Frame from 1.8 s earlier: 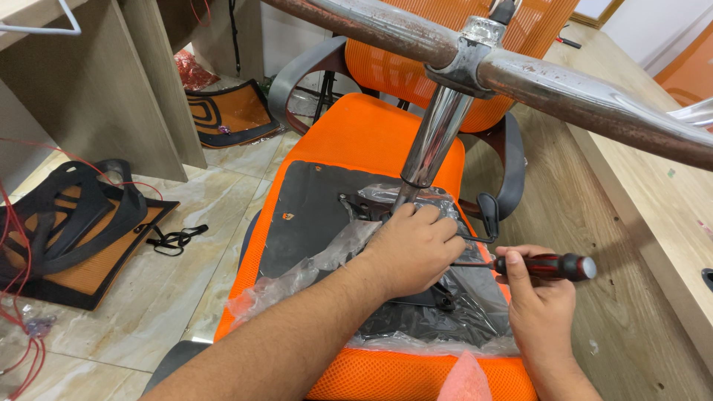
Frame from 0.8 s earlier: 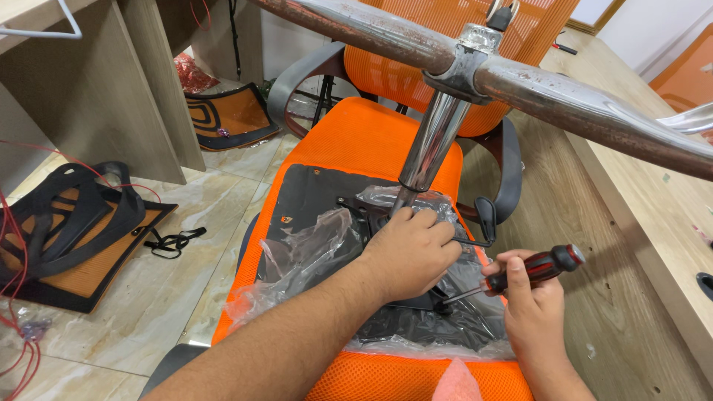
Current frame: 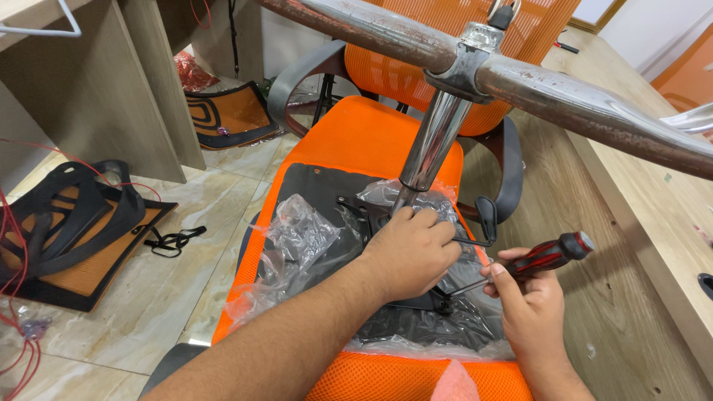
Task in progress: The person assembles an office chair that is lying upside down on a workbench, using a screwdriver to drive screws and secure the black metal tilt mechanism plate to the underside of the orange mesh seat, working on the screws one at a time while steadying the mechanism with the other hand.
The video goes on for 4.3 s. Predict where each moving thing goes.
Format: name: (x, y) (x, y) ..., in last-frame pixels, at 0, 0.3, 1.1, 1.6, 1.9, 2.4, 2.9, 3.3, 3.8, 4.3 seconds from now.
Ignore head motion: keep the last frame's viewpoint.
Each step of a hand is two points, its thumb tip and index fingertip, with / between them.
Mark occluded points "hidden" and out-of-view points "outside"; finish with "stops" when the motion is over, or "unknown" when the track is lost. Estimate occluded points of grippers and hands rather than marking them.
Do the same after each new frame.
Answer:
red and black screwdriver: (530, 263) (529, 263) (508, 266) (512, 262) (534, 265) (520, 268) (519, 271) (531, 273) (559, 284) (548, 276)
left hand: (441, 268)/(438, 258) (442, 267)/(439, 258) (441, 270)/(441, 258) (443, 270)/(440, 259) (442, 269)/(438, 258) (442, 269)/(439, 258) (443, 270)/(438, 258) (443, 270)/(438, 259) (453, 266)/(450, 241) (424, 215)/(417, 229)
right hand: (498, 269)/(504, 255) (499, 265)/(502, 254) (480, 265)/(475, 256) (479, 263)/(473, 259) (504, 259)/(500, 253) (491, 262)/(483, 264) (482, 265)/(474, 270) (500, 258)/(495, 262) (541, 261)/(522, 263) (528, 256)/(509, 264)

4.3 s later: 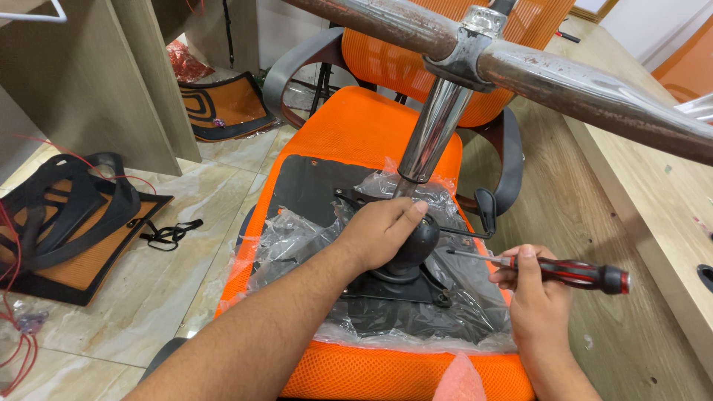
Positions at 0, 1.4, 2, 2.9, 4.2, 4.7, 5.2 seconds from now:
red and black screwdriver: (548, 268) (520, 261) (514, 267) (523, 279) (501, 276) (512, 292) (514, 278)
right hand: (528, 249)/(509, 257) (486, 252)/(484, 259) (475, 260)/(472, 263) (483, 264)/(478, 256) (461, 264)/(465, 274) (465, 276)/(465, 280) (477, 260)/(477, 267)

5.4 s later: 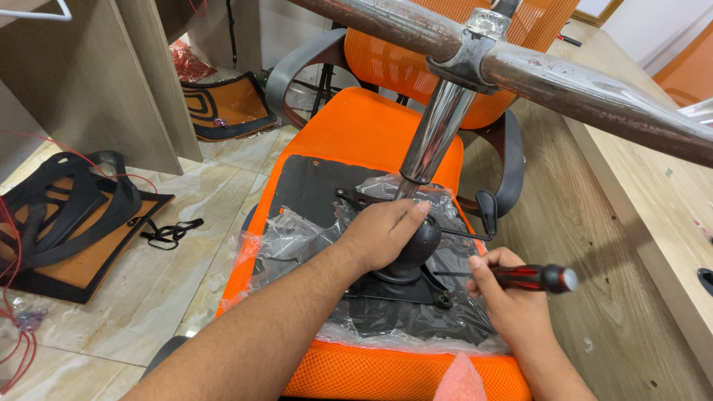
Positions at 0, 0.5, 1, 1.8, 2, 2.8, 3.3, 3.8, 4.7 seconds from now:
red and black screwdriver: (513, 276) (515, 291) (535, 304) (534, 280) (535, 275) (541, 272) (529, 266) (510, 248) (525, 253)
left hand: (424, 209)/(417, 223) (446, 266)/(445, 246) (460, 283)/(472, 273) (433, 297)/(425, 290) (430, 298)/(420, 292) (443, 307)/(439, 300) (437, 312)/(430, 310) (441, 313)/(436, 310) (435, 313)/(429, 310)
right hand: (473, 262)/(476, 272) (467, 280)/(472, 290) (490, 284)/(491, 288) (493, 265)/(495, 288) (487, 260)/(491, 284) (506, 257)/(500, 272) (495, 267)/(497, 255) (488, 262)/(485, 254) (507, 267)/(504, 251)

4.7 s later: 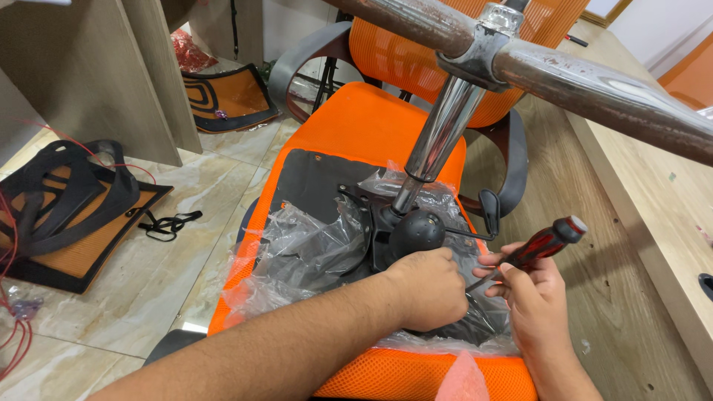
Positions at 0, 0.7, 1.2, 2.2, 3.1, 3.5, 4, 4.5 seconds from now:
red and black screwdriver: (529, 254) (545, 258) (537, 252) (531, 247) (534, 254) (533, 255) (540, 262) (542, 262)
right hand: (510, 268)/(507, 251) (520, 258)/(521, 252) (517, 263)/(510, 240) (498, 255)/(513, 246) (511, 259)/(514, 240) (505, 254)/(506, 248) (510, 252)/(504, 253) (512, 255)/(514, 249)

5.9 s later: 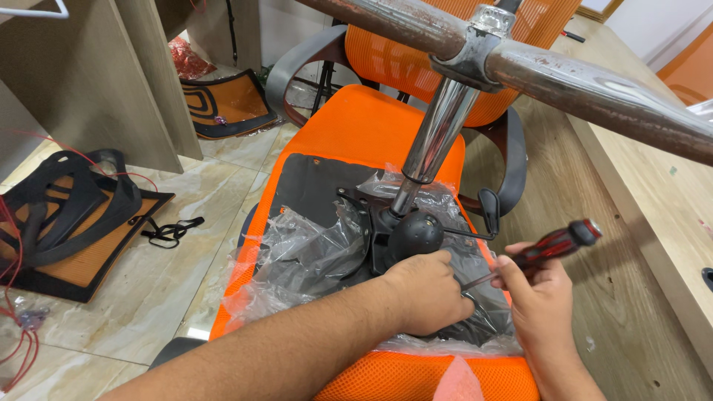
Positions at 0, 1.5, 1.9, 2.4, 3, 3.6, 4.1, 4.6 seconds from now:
red and black screwdriver: (534, 256) (465, 256) (561, 221) (539, 234) (512, 236) (498, 239) (519, 243) (512, 238)
right hand: (506, 262)/(512, 253) (480, 272)/(482, 289) (522, 254)/(511, 245) (491, 263)/(488, 258) (475, 273)/(472, 259) (466, 280)/(466, 270) (473, 272)/(477, 267) (470, 273)/(470, 268)

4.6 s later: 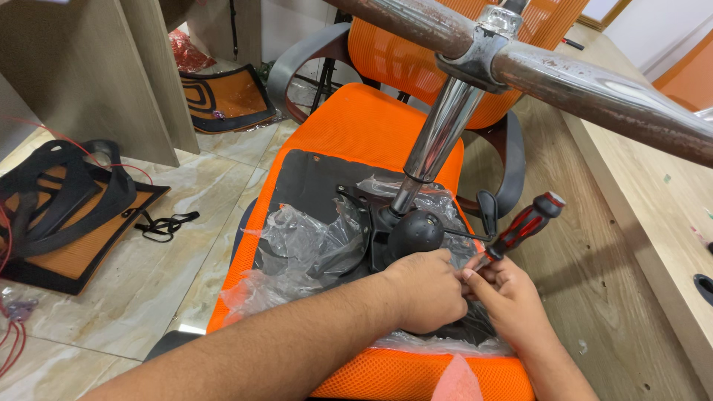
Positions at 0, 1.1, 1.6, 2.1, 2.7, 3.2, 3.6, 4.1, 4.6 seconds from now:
red and black screwdriver: (510, 239) (522, 248) (515, 245) (510, 243) (489, 227) (507, 240) (521, 252) (519, 249) (515, 246)
right hand: (468, 273)/(468, 268) (477, 269)/(478, 264) (476, 268)/(475, 262) (476, 272)/(483, 251) (471, 256)/(472, 236) (496, 259)/(485, 240) (491, 251)/(491, 247) (491, 251)/(495, 252) (493, 261)/(491, 253)

